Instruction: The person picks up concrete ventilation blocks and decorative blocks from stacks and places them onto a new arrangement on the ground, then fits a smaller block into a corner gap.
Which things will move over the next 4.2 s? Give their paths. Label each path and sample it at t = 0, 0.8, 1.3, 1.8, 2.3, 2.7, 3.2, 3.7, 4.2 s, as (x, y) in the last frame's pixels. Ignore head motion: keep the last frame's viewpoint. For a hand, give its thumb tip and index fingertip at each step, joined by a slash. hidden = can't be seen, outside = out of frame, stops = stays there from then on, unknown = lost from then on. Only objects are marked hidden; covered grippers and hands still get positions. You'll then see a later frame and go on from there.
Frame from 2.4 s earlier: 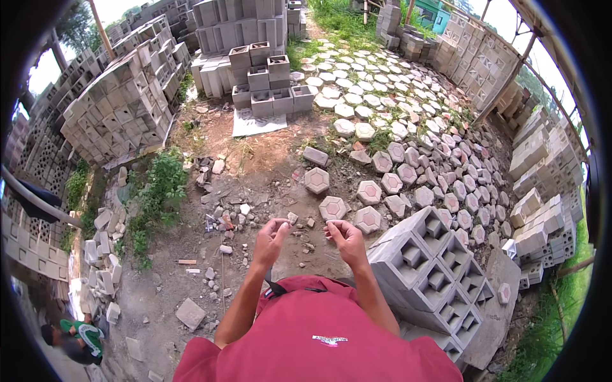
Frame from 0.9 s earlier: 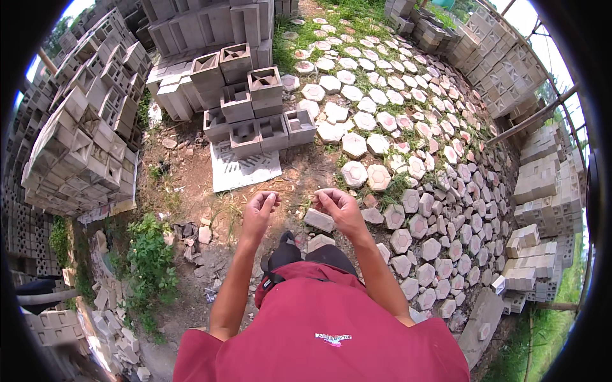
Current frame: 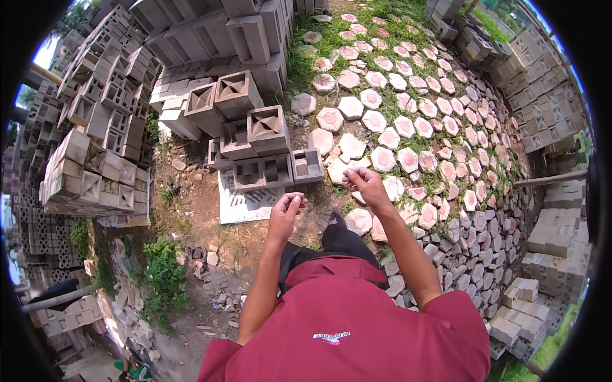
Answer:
gray three-cavity concrete ventilation block: (306, 164) (306, 164) (306, 164) (306, 164) (310, 167) (317, 157) (293, 145) (259, 248) (230, 318)
left hand: (298, 199)/(303, 197) (260, 175)/(269, 173) (318, 174)/(321, 178) (307, 190)/(315, 190) (304, 190)/(307, 181) (308, 183)/(312, 174) (296, 213)/(289, 189) (275, 283)/(269, 272) (261, 333)/(253, 324)
right hand: (351, 173)/(345, 177) (337, 120)/(341, 124) (325, 134)/(327, 131) (300, 143)/(307, 146) (298, 151)/(301, 159) (308, 136)/(312, 145) (271, 111)/(273, 127) (222, 206)/(235, 215) (193, 287)/(202, 292)

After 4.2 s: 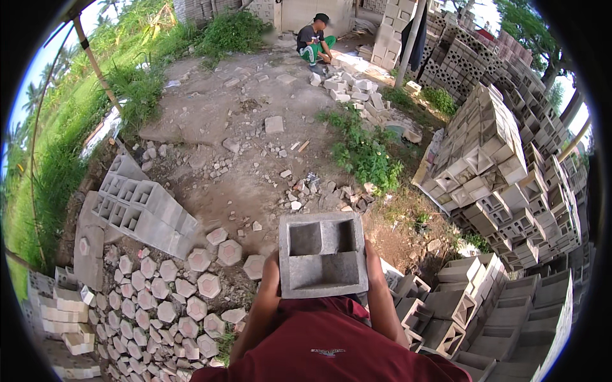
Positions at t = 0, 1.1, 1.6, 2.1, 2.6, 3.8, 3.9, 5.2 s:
gray three-cavity concrete ventilation block: (322, 254) (253, 150) (206, 130) (182, 114) (169, 127) (151, 166) (151, 168) hidden
left hand: (281, 249)/(294, 250) (233, 172)/(238, 170) (191, 153)/(196, 152) (170, 134)/(173, 132) (158, 144)/(159, 144) (152, 176)/(153, 175) (152, 178)/(152, 177) (168, 210)/(167, 208)
right hand: (366, 239)/(354, 236) (274, 126)/(268, 136) (222, 116)/(221, 123) (195, 106)/(194, 113) (178, 118)/(180, 121) (155, 154)/(157, 155) (155, 157)/(157, 158) (163, 190)/(165, 190)

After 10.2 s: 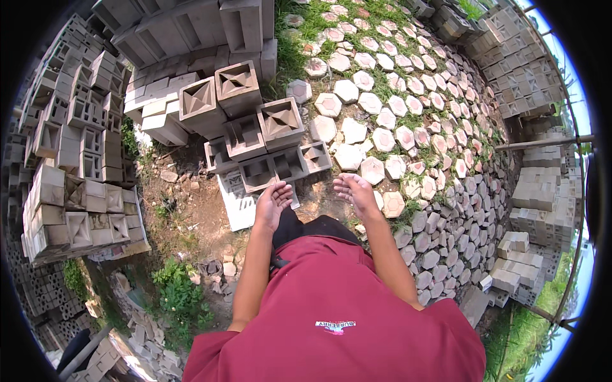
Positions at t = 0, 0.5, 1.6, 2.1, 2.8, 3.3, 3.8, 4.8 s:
gray three-cavity concrete ventilation block: (315, 157) (315, 157) (318, 158) (371, 149) (384, 189) (351, 286) (296, 363) outside
left hand: (273, 184)/(284, 184) (302, 183)/(309, 188) (320, 173)/(319, 175) (325, 154)/(338, 161) (359, 150)/(368, 166) (356, 240)/(353, 254) (321, 333)/(314, 336) outside
right hand: (346, 175)/(340, 177) (343, 175)/(345, 178) (330, 155)/(331, 149) (388, 157)/(390, 151) (416, 224)/(404, 214) (348, 318)/(346, 301) (271, 370)/(284, 366) outside

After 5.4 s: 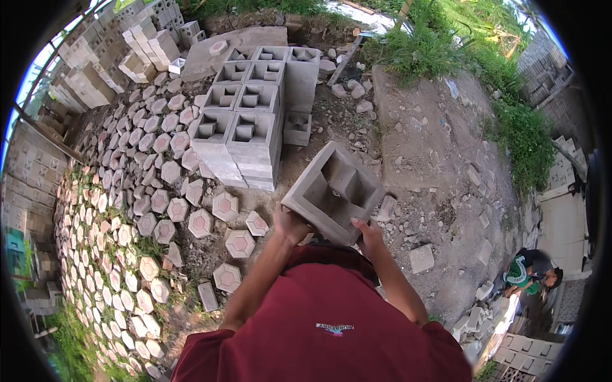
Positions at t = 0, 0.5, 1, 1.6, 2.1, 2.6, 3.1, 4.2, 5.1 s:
gray three-cavity concrete ventilation block: (335, 193) (333, 129) (316, 118) (302, 127) (301, 131) (298, 128) (301, 127) (298, 120) (298, 120)
left hand: (281, 197)/(307, 191) (299, 137)/(311, 132) (289, 129)/(301, 125) (282, 133)/(287, 132) (283, 137)/(286, 136) (283, 137)/(285, 134) (285, 135)/(287, 132) (294, 113)/(300, 115) (302, 207)/(299, 198)
right hand: (355, 220)/(352, 215) (351, 141)/(353, 139) (330, 121)/(333, 122) (312, 128)/(313, 128) (313, 132)/(314, 130) (308, 124)/(308, 123) (312, 129)/(312, 129) (318, 98)/(313, 109) (284, 136)/(286, 145)

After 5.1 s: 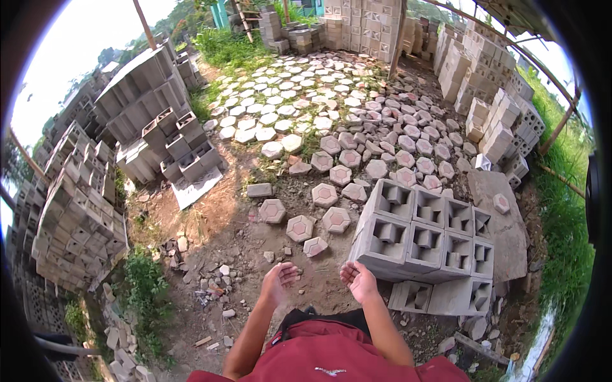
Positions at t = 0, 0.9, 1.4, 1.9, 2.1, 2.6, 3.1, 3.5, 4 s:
left hand: (280, 264)/(292, 265) (204, 200)/(213, 196) (191, 165)/(198, 164) (175, 119)/(181, 118) (181, 110)/(187, 110) (177, 97)/(182, 97) (170, 107)/(174, 106) (183, 135)/(189, 136) (191, 139)/(192, 138)
right hand: (358, 262)/(349, 264) (249, 174)/(250, 178) (216, 136)/(215, 140) (211, 99)/(210, 102) (215, 88)/(214, 92) (201, 79)/(202, 82) (197, 84)/(198, 88) (192, 107)/(195, 108) (190, 129)/(196, 133)

